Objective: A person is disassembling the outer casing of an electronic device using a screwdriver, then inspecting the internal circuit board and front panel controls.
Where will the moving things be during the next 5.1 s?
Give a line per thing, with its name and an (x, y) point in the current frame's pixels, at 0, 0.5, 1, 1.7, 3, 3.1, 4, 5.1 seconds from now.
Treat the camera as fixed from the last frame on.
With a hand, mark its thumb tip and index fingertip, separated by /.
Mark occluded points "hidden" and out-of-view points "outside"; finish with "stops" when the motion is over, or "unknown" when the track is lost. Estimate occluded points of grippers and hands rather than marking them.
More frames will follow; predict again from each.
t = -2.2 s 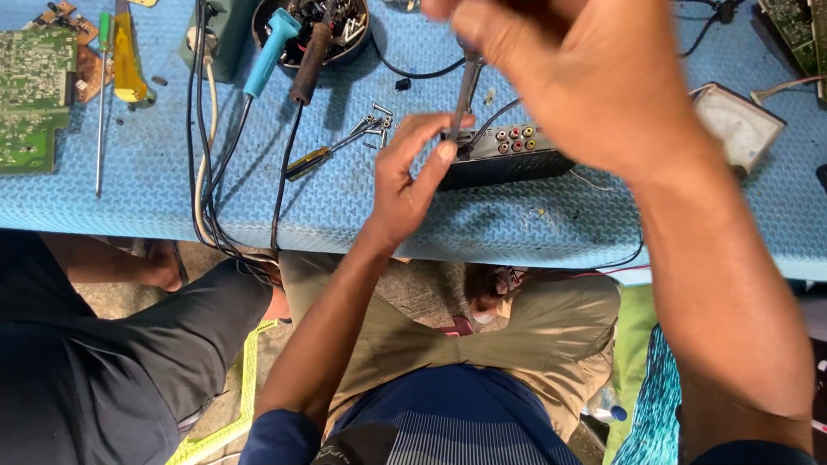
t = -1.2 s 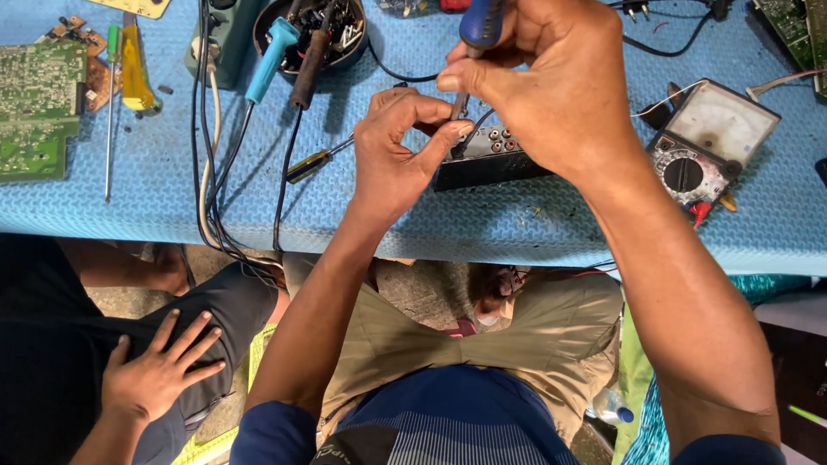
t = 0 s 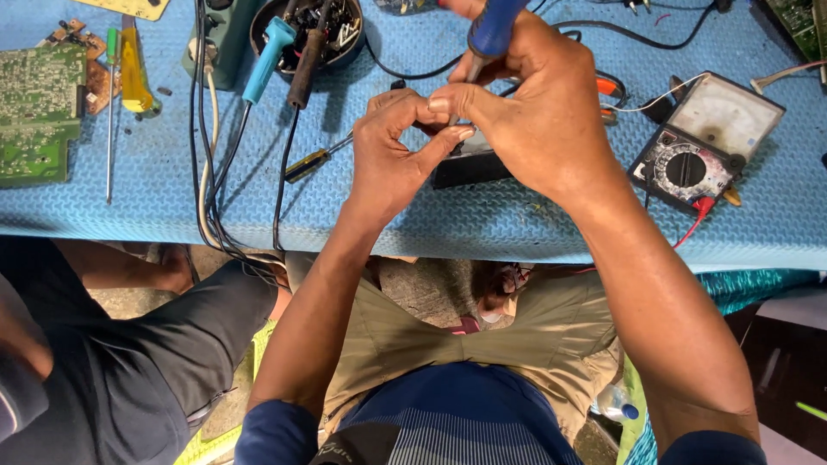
blue-handled screwdriver: (481, 59) (466, 47) (466, 55) (476, 62) (714, 69) (717, 76) (736, 99) (726, 102)
set-top box chassis with circuit board: (476, 154) (470, 156) (469, 158) (473, 154) (525, 143) stops
black vented cover: (481, 171) (472, 172) (470, 174) (473, 174) (520, 165) stops
left hand: (470, 131)/(440, 131) (472, 132)/(444, 133) (457, 140)/(446, 135) (437, 156)/(445, 121) (445, 159)/(451, 149) (447, 158)/(453, 148) (448, 155)/(451, 139) (448, 145)/(449, 139)
right hand: (433, 94)/(446, 8) (460, 93)/(453, 84) (451, 94)/(447, 95) (462, 104)/(444, 51) (624, 93)/(662, 44) (626, 99)/(667, 52) (650, 112)/(662, 129) (640, 118)/(641, 112)

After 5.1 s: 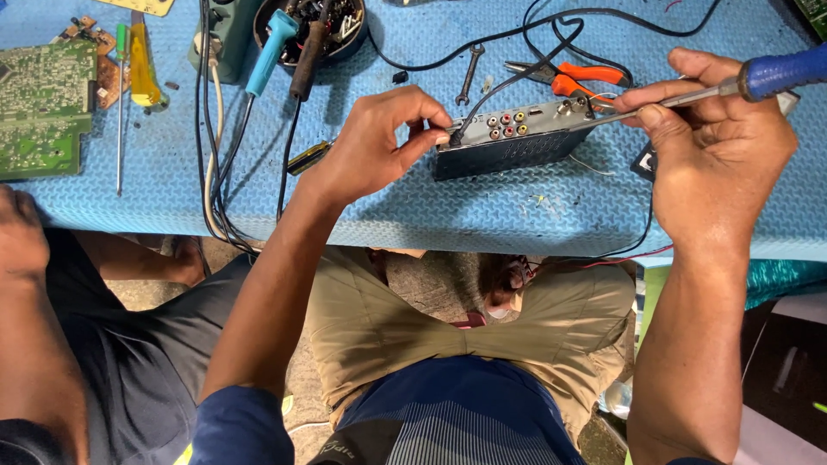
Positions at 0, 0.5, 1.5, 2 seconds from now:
blue-handled screwdriver: (729, 87) (742, 84) (755, 32) (729, 32)
left hand: (445, 135)/(446, 128) (403, 127)/(399, 126) (478, 135)/(495, 133) (555, 136)/(599, 91)
right hand: (640, 105)/(641, 99) (652, 101)/(691, 62) (692, 63)/(713, 31) (685, 56)/(705, 25)

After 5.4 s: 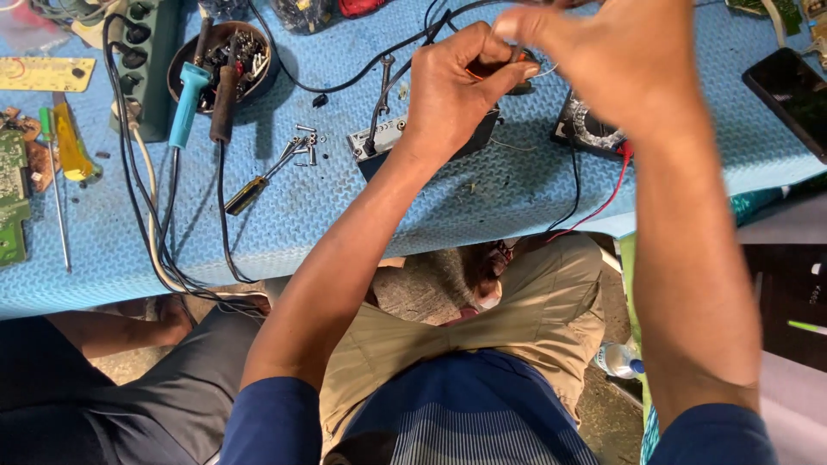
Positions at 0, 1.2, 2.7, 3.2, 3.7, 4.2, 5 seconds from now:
blue-handled screwdriver: hidden (528, 11) (615, 25) (757, 27) (709, 56) (669, 85) (669, 87)
set-top box chassis with circuit board: (403, 139) (403, 139) (447, 141) (446, 145) (431, 127) (419, 123) (419, 123)
black vented cover: (446, 150) (446, 150) (444, 153) (446, 154) (436, 150) (425, 145) (425, 145)
left hand: (530, 67)/(490, 78) (513, 75)/(500, 81) (495, 104)/(493, 103) (494, 101)/(490, 95) (499, 105)/(492, 98) (328, 149)/(322, 151) (316, 156)/(304, 141)
right hand: (499, 37)/(544, 13) (509, 38)/(506, 27) (571, 64)/(588, 45) (726, 71)/(739, 42) (730, 81)/(713, 66) (680, 108)/(679, 84) (722, 101)/(725, 100)

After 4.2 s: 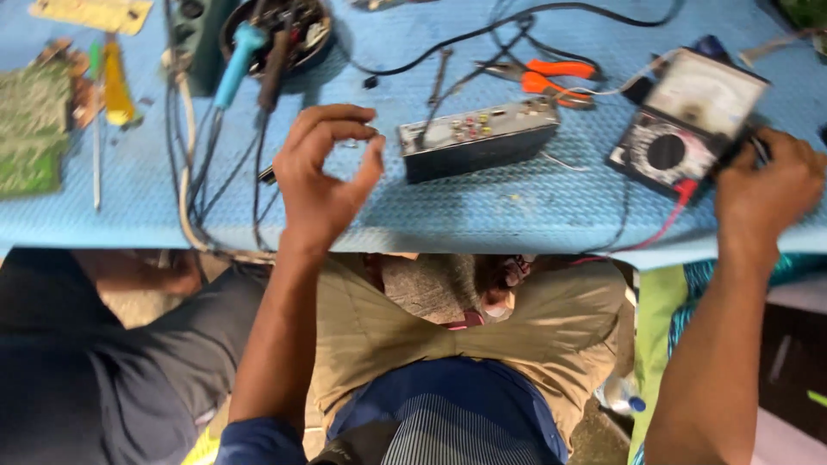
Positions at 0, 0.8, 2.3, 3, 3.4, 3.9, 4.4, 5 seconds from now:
black vented cover: (481, 154) (481, 154) (435, 168) (479, 156) (482, 159) (486, 159) (479, 170) (480, 186)
left hand: (382, 142)/(376, 143) (364, 144)/(355, 127) (411, 168)/(394, 131) (427, 137)/(419, 123) (433, 153)/(424, 138) (434, 147)/(420, 148) (427, 127)/(416, 134) (418, 100)/(404, 120)
right hand: (750, 155)/(755, 129) (800, 156)/(803, 155) (408, 142)/(419, 130) (545, 99)/(553, 86) (552, 94)/(541, 95) (549, 100)/(545, 98) (560, 123)/(555, 118) (524, 187)/(517, 193)

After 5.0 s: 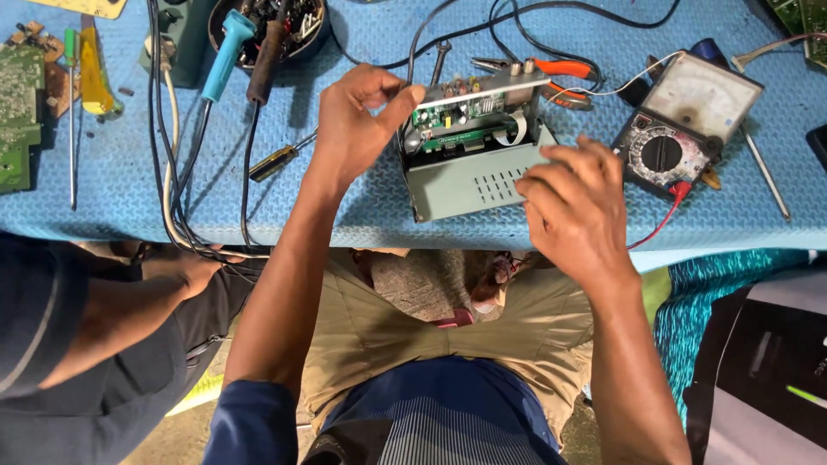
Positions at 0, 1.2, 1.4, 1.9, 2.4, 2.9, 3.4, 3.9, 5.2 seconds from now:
black vented cover: (481, 181) (591, 80) (578, 77) stops
left hand: (419, 91)/(403, 112) (409, 85)/(419, 71) (405, 80)/(417, 66) (403, 81)/(413, 69) (401, 82)/(412, 73) stops
right hand: (526, 182)/(519, 188) (607, 110)/(622, 88) (606, 101)/(628, 76) (590, 94)/(604, 80) (591, 100)/(605, 88) (589, 102)/(601, 91) (587, 103)/(599, 93) stops

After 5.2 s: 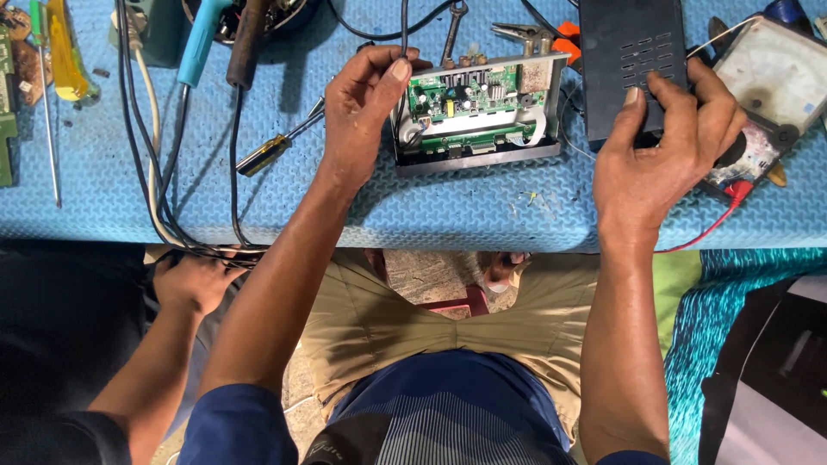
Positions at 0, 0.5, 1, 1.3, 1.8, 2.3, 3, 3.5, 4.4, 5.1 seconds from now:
right hand: (640, 97)/(646, 80) (643, 94)/(649, 78) (646, 94)/(655, 78) (646, 95)/(651, 80) (645, 94)/(647, 82) (643, 94)/(646, 83) (659, 263)/(667, 210) unknown

